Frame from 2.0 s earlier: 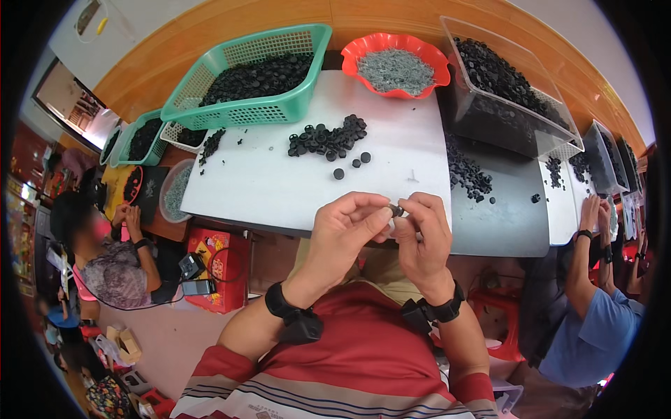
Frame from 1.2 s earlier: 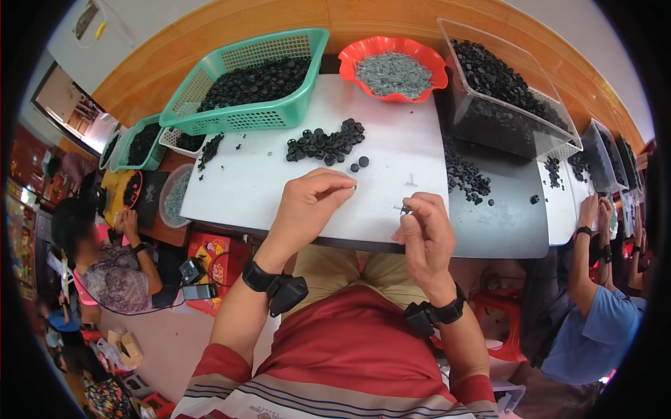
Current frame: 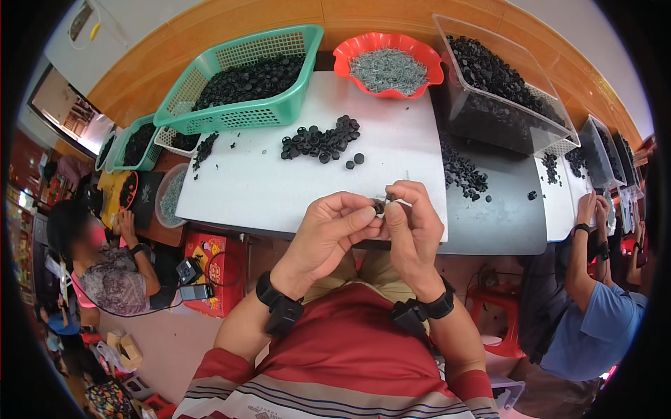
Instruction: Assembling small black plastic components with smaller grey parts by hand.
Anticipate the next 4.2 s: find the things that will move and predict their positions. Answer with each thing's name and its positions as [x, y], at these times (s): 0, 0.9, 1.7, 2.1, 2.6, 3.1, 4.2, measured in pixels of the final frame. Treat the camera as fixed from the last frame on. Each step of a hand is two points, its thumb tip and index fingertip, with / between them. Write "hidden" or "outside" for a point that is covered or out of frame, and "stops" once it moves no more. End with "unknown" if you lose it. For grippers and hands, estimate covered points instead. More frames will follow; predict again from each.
black plastic wheel with grey pin: [389, 198] [382, 206] [381, 210] [383, 211] [384, 213] [387, 219] hidden
black plastic cap: [377, 206] [372, 202] [378, 207] [381, 209] [383, 210] [387, 218] hidden
left hand: [363, 211]/[370, 202] [353, 203]/[360, 192] [361, 209]/[370, 204] [363, 210]/[371, 204] [367, 211]/[373, 206] [372, 218]/[377, 217] [385, 249]/[379, 243]
right hand: [388, 206]/[386, 192] [380, 215]/[386, 198] [376, 222]/[386, 206] [384, 219]/[389, 206] [387, 219]/[391, 205] [392, 224]/[394, 209] [387, 260]/[386, 239]

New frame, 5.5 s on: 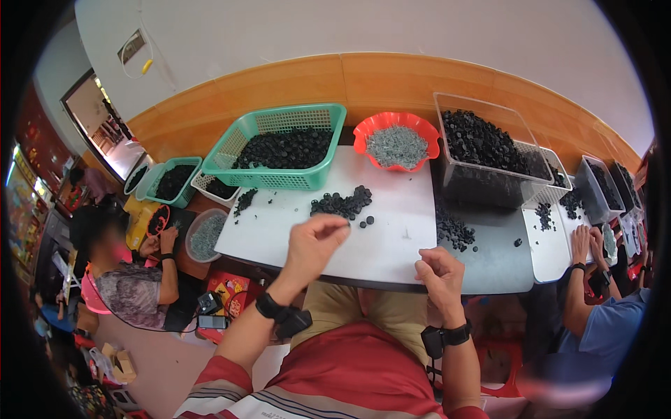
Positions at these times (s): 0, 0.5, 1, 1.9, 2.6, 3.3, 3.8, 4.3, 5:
small black plastic wheel: [363, 224] [363, 224] [363, 224] hidden hidden hidden [369, 242] [369, 245] [369, 249]
small grey pin: [407, 231] [407, 231] [407, 231] [407, 231] hidden hidden [382, 243] [374, 246] [376, 249]
left hand: [347, 233]/[347, 225] [291, 161]/[285, 148] [342, 226]/[343, 218] [368, 243]/[372, 237] [373, 249]/[375, 244] [370, 244]/[376, 236] [367, 248]/[370, 239] [367, 252]/[369, 243] [368, 255]/[370, 245]
right hand: [417, 264]/[418, 254] [416, 263]/[417, 256] [418, 262]/[418, 254] [419, 255]/[419, 248] [420, 235]/[417, 236] [425, 238]/[419, 232] [388, 249]/[387, 241] [377, 254]/[376, 248] [379, 255]/[379, 251]

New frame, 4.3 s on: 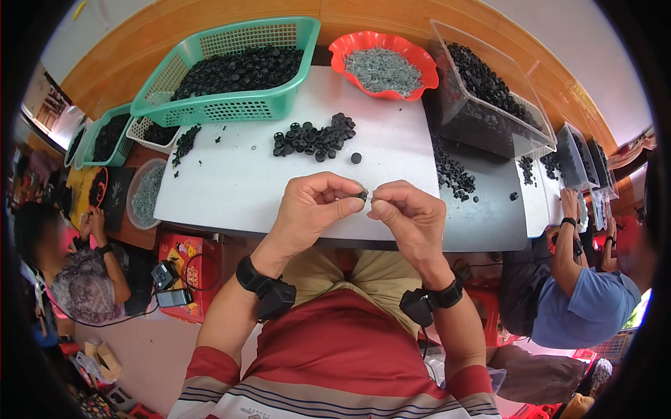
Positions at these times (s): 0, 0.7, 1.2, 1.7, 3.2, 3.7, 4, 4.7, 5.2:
small black plastic wheel: [363, 195] [364, 201] [368, 201] [372, 199] [379, 196] [381, 195] [382, 197] [401, 197] [403, 197]
black plastic cap: [356, 158] [356, 158] [356, 158] [356, 158] [356, 158] [356, 158] [356, 158] [357, 160] [369, 171]
small grey pin: [371, 196] [372, 200] [371, 201] hidden hidden hidden hidden [393, 193] [394, 194]
left hand: [357, 203]/[359, 190] [360, 207]/[362, 193] [362, 207]/[364, 195] [364, 204]/[367, 193] [362, 192]/[369, 185] [363, 190]/[372, 186] [365, 190]/[371, 186] [351, 165]/[354, 153] [362, 177]/[364, 171]
right hand: [373, 205]/[372, 198] [375, 207]/[374, 201] [372, 211]/[371, 199] [367, 212]/[376, 190] [374, 207]/[383, 192] [377, 205]/[387, 189] [377, 205]/[387, 189] [391, 207]/[403, 189] [393, 206]/[404, 190]

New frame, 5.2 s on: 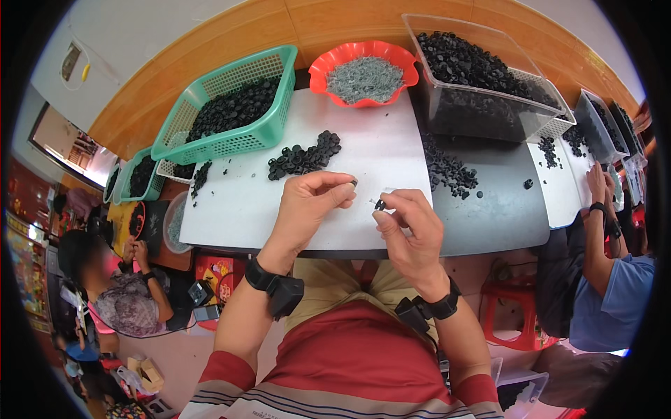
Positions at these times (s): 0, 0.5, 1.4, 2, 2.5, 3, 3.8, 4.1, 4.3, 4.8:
small black plastic wheel: [380, 205] [378, 206] [374, 205] [379, 208] [380, 210] [381, 212] [383, 213] [385, 217] [388, 219] [392, 225]
black plastic cap: [353, 183] [362, 199] [369, 203] [374, 206] [376, 208] [379, 210] [380, 211] [383, 216] [386, 219] [389, 226]
left hand: [348, 190]/[351, 183] [347, 199]/[357, 186] [352, 201]/[363, 191] [360, 205]/[367, 199] [364, 208]/[370, 200] [365, 208]/[372, 204] [367, 209]/[374, 207] [372, 214]/[378, 212] [374, 218]/[382, 214] [382, 224]/[383, 221]
right hand: [376, 215]/[383, 198] [375, 216]/[381, 197] [373, 214]/[379, 197] [378, 214]/[383, 198] [381, 217]/[385, 202] [384, 219]/[385, 204] [385, 220]/[386, 205] [387, 224]/[388, 209] [388, 225]/[392, 213] [388, 235]/[387, 216]

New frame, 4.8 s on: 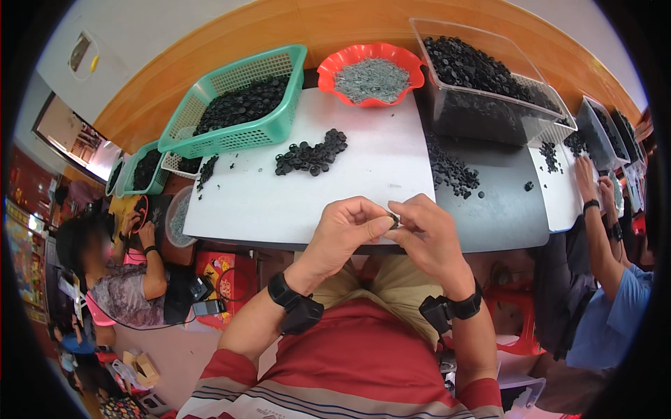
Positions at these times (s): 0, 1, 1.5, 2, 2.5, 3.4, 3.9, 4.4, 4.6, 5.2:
small black plastic wheel: [395, 221] [320, 166] hidden hidden hidden hidden hidden hidden hidden hidden
black plastic cap: [393, 221] [319, 166] hidden hidden hidden hidden hidden hidden hidden hidden
small grey pin: [395, 184] [395, 184] [395, 184] [395, 184] [395, 184] [395, 184] [392, 186] [388, 188] [366, 200] [363, 208]
small black plastic wheel: hidden hidden hidden hidden [322, 176] [332, 184] [336, 191] [341, 199] [349, 205] [359, 212]
left hand: [386, 220]/[386, 217] [321, 176]/[313, 169] [271, 147]/[265, 138] [317, 183]/[314, 172] [326, 183]/[322, 170] [335, 188]/[330, 181] [341, 199]/[344, 185] [332, 200]/[342, 191] [336, 202]/[346, 196] [344, 211]/[354, 204]
right hand: [391, 231]/[391, 212] [381, 235]/[383, 205] [387, 231]/[386, 209] [383, 231]/[383, 212] [384, 233]/[382, 216] [401, 217]/[401, 203] [406, 190]/[399, 180] [389, 195]/[386, 186] [366, 203]/[365, 193] [363, 210]/[363, 200]

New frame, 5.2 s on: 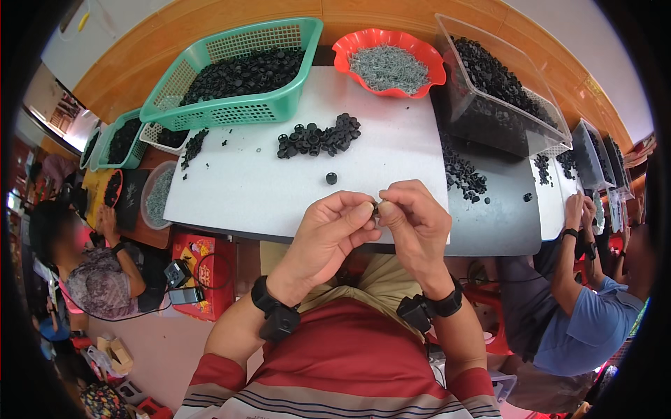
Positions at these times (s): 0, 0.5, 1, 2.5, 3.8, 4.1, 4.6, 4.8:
small grey pin: [380, 204] hidden hidden hidden [405, 202] [404, 203] [401, 205] [392, 207]
small black plastic wheel: [375, 208] [377, 210] [383, 212] [395, 214] [412, 205] [413, 206] [409, 208] [400, 208]
black plastic cap: [331, 178] [331, 178] [331, 178] [331, 178] hidden [339, 192] [355, 191] [361, 197]
left hand: [361, 207]/[371, 200] [363, 206]/[371, 203] [370, 208]/[374, 208] [380, 209]/[384, 204] [335, 193]/[336, 182] [337, 197]/[340, 186] [347, 203]/[349, 193] [353, 204]/[356, 190]
right hand: [379, 207]/[381, 196] [377, 213]/[380, 199] [381, 221]/[384, 198] [391, 220]/[401, 207] [409, 212]/[412, 199] [409, 212]/[413, 200] [406, 214]/[409, 202] [397, 215]/[401, 202]

